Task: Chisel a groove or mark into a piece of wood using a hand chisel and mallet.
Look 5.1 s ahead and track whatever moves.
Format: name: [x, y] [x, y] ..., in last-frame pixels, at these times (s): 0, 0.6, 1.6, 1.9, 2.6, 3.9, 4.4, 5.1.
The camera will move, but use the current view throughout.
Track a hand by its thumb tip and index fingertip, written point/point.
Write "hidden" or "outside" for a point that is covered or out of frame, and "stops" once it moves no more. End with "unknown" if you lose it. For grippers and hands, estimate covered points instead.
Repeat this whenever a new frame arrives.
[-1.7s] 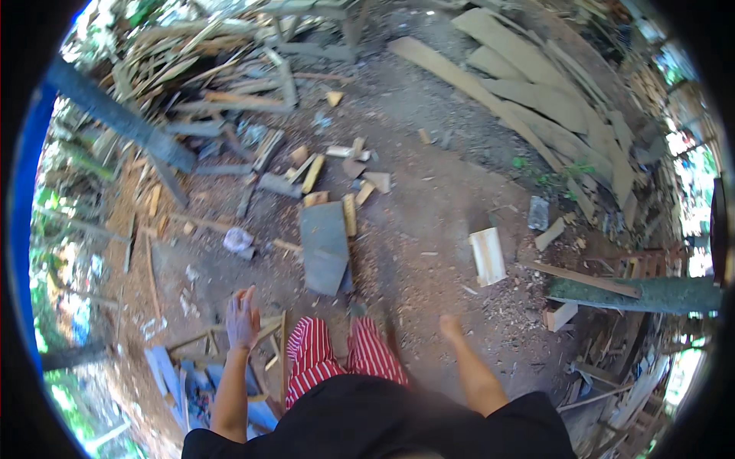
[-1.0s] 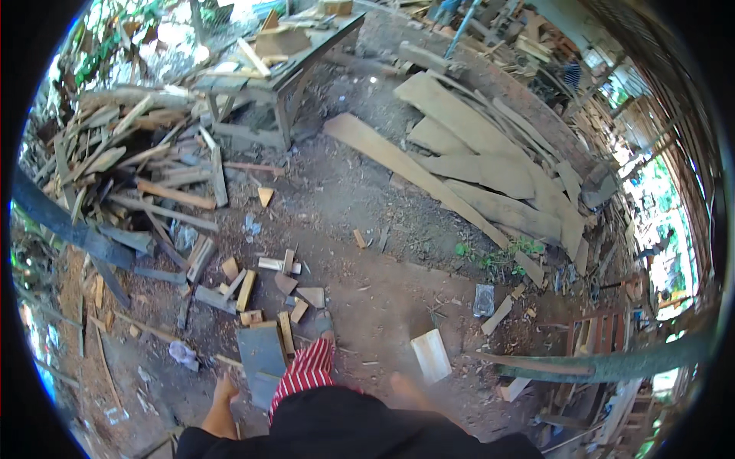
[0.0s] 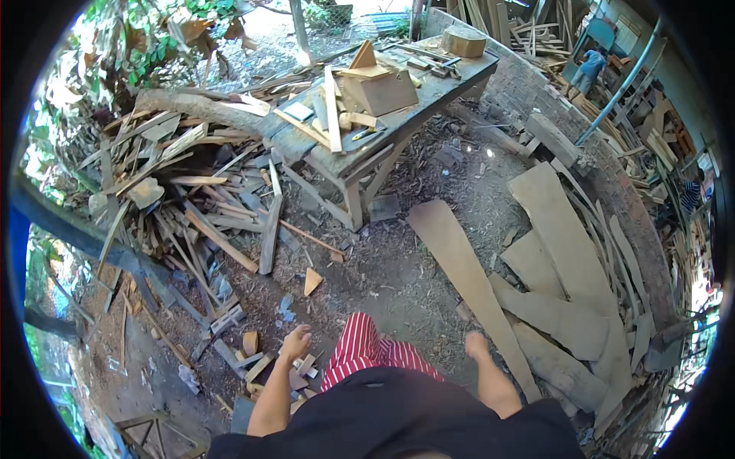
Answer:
angled wooden board assembly: [364, 60] [364, 60] [364, 60] [356, 62] [336, 116] [438, 317] [485, 343] [470, 356]
long pale wooden slat: [332, 108] [332, 108] [332, 108] [332, 108] [332, 108] [339, 137] [364, 266] [299, 304]
left hand: [308, 342]/[306, 336] [306, 263]/[307, 265] [349, 197]/[343, 198] [354, 156]/[350, 156] [336, 121]/[346, 122] [387, 317]/[387, 309] [467, 346]/[461, 339] [468, 350]/[469, 349]
right hand: [463, 332]/[464, 336] [405, 211]/[401, 210] [355, 67]/[343, 54] [360, 59]/[353, 55] [363, 112]/[356, 108] [349, 170]/[338, 172] [380, 243]/[361, 246] [315, 302]/[292, 293]

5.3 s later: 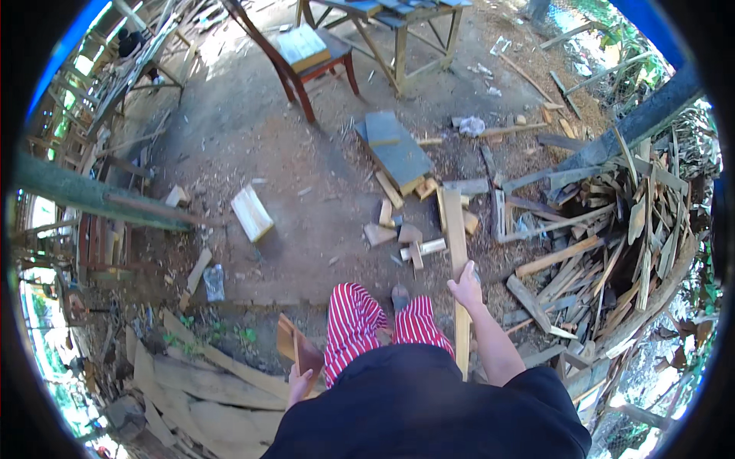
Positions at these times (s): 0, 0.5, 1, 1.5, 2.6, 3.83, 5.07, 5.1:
angled wooden board assembly: [297, 345] [271, 260] [298, 145] [342, 20] outside outside stops
long pale wooden slat: [459, 273] [413, 197] [407, 201] [426, 85] outside outside outside outside
left hand: [311, 370]/[304, 362] [265, 284]/[262, 277] [277, 159]/[280, 154] [318, 22]/[324, 20] outside outside outside outside
right hand: [451, 283]/[476, 263] [411, 223]/[430, 204] [390, 224]/[417, 219] [409, 93]/[435, 95] [390, 5]/[387, 8] [396, 92]/[399, 94] [393, 57]/[394, 61] [398, 60]/[399, 63]

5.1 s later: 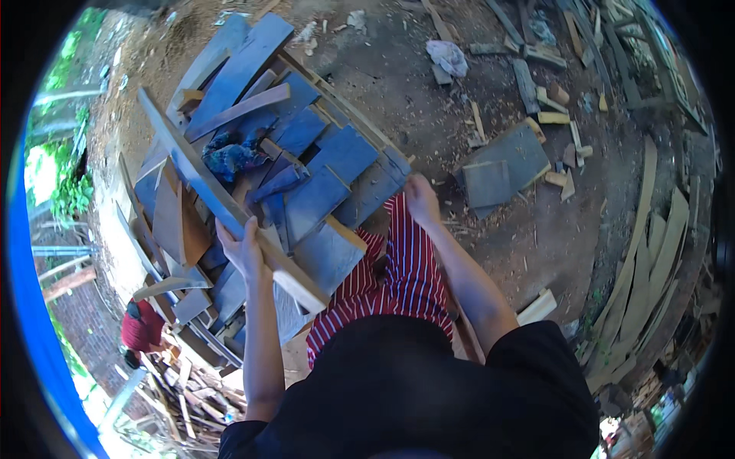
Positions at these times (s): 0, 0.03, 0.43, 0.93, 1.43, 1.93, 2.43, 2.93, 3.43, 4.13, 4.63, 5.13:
long pale wooden slat: [218, 201] [220, 199] [234, 242] [216, 304] [184, 338] [174, 307] [187, 318] stops
left hand: [253, 217]/[222, 212] [252, 219]/[224, 211] [263, 262]/[235, 244] [258, 321]/[218, 310] [201, 338]/[184, 333] [204, 324]/[181, 319] [224, 321]/[203, 318] [269, 300]/[251, 287] [282, 305]/[265, 291] [289, 306]/[273, 291] [275, 295]/[255, 281] [263, 287]/[246, 276]
right hand: [405, 187]/[405, 184] [412, 177]/[411, 175] [401, 142]/[401, 126] [386, 139]/[391, 117] [448, 189]/[456, 167] [459, 221]/[463, 205] [417, 225]/[414, 212] [424, 178]/[428, 164] [429, 171]/[430, 172] [430, 168]/[423, 167] [413, 158]/[403, 148] [404, 134]/[402, 129]

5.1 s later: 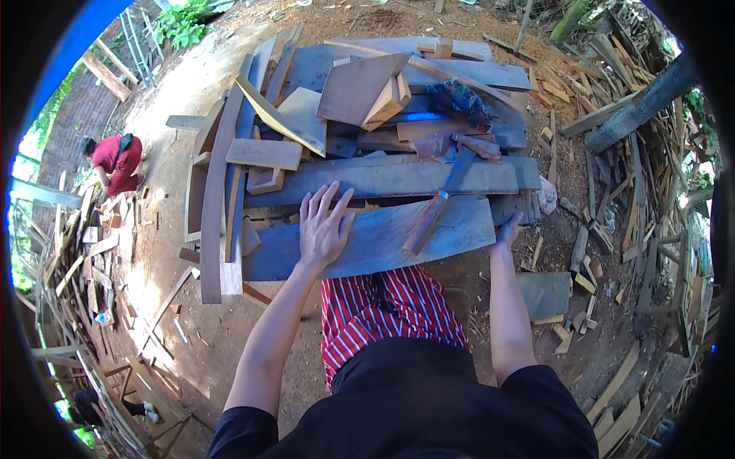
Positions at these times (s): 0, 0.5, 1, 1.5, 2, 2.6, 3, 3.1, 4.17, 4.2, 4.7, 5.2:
angled wooden board assembly: [364, 91] [364, 91] [359, 112] [357, 238] [363, 216] [363, 218] [368, 226] [365, 227] [318, 282] [313, 284] [324, 264] [310, 260]
wide chisel with wooden handle: [442, 195] [442, 195] [442, 195] [443, 195] [458, 203] [460, 202] [461, 202] [459, 202] [459, 202] [458, 203] [461, 203] [467, 226]
left hand: [351, 216]/[350, 191] [390, 157]/[359, 115] [334, 129]/[326, 108] [312, 276]/[330, 249] [310, 213]/[338, 188] [334, 194]/[305, 166] [355, 203]/[348, 170] [345, 196]/[341, 166] [352, 252]/[363, 228] [353, 257]/[366, 235] [385, 252]/[387, 218] [372, 268]/[378, 242]
right hand: [520, 211]/[510, 211] [519, 220]/[507, 216] [514, 214]/[502, 211] [434, 228]/[433, 216] [450, 240]/[448, 224] [452, 237]/[462, 201] [451, 238]/[459, 204] [450, 239]/[457, 205] [450, 241]/[455, 208] [450, 241]/[455, 208] [449, 242]/[453, 208] [465, 274]/[468, 231]

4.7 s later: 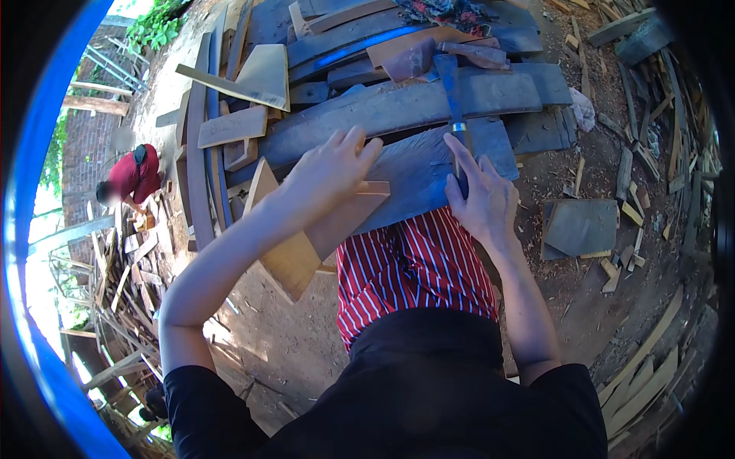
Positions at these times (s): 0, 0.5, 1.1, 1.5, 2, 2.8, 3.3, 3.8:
angled wooden board assembly: [308, 229] [296, 227] [302, 226] [304, 229] [303, 223] [301, 214] [293, 206] [348, 220]
wide chisel with wooden handle: [458, 127] [468, 161] [431, 246] [419, 246] [431, 257] [452, 245] [465, 236] [426, 267]
left hand: [375, 203]/[371, 161] [367, 221]/[367, 191] [384, 191]/[371, 165] [383, 188]/[373, 167] [392, 192]/[381, 171] [255, 178]/[263, 163] [250, 223]/[203, 182] [337, 165]/[340, 139]
right hand: [453, 179]/[451, 135] [475, 221]/[473, 164] [442, 264]/[444, 221] [437, 277]/[434, 233] [454, 280]/[450, 240] [461, 257]/[463, 219] [473, 251]/[476, 219] [463, 273]/[452, 235]

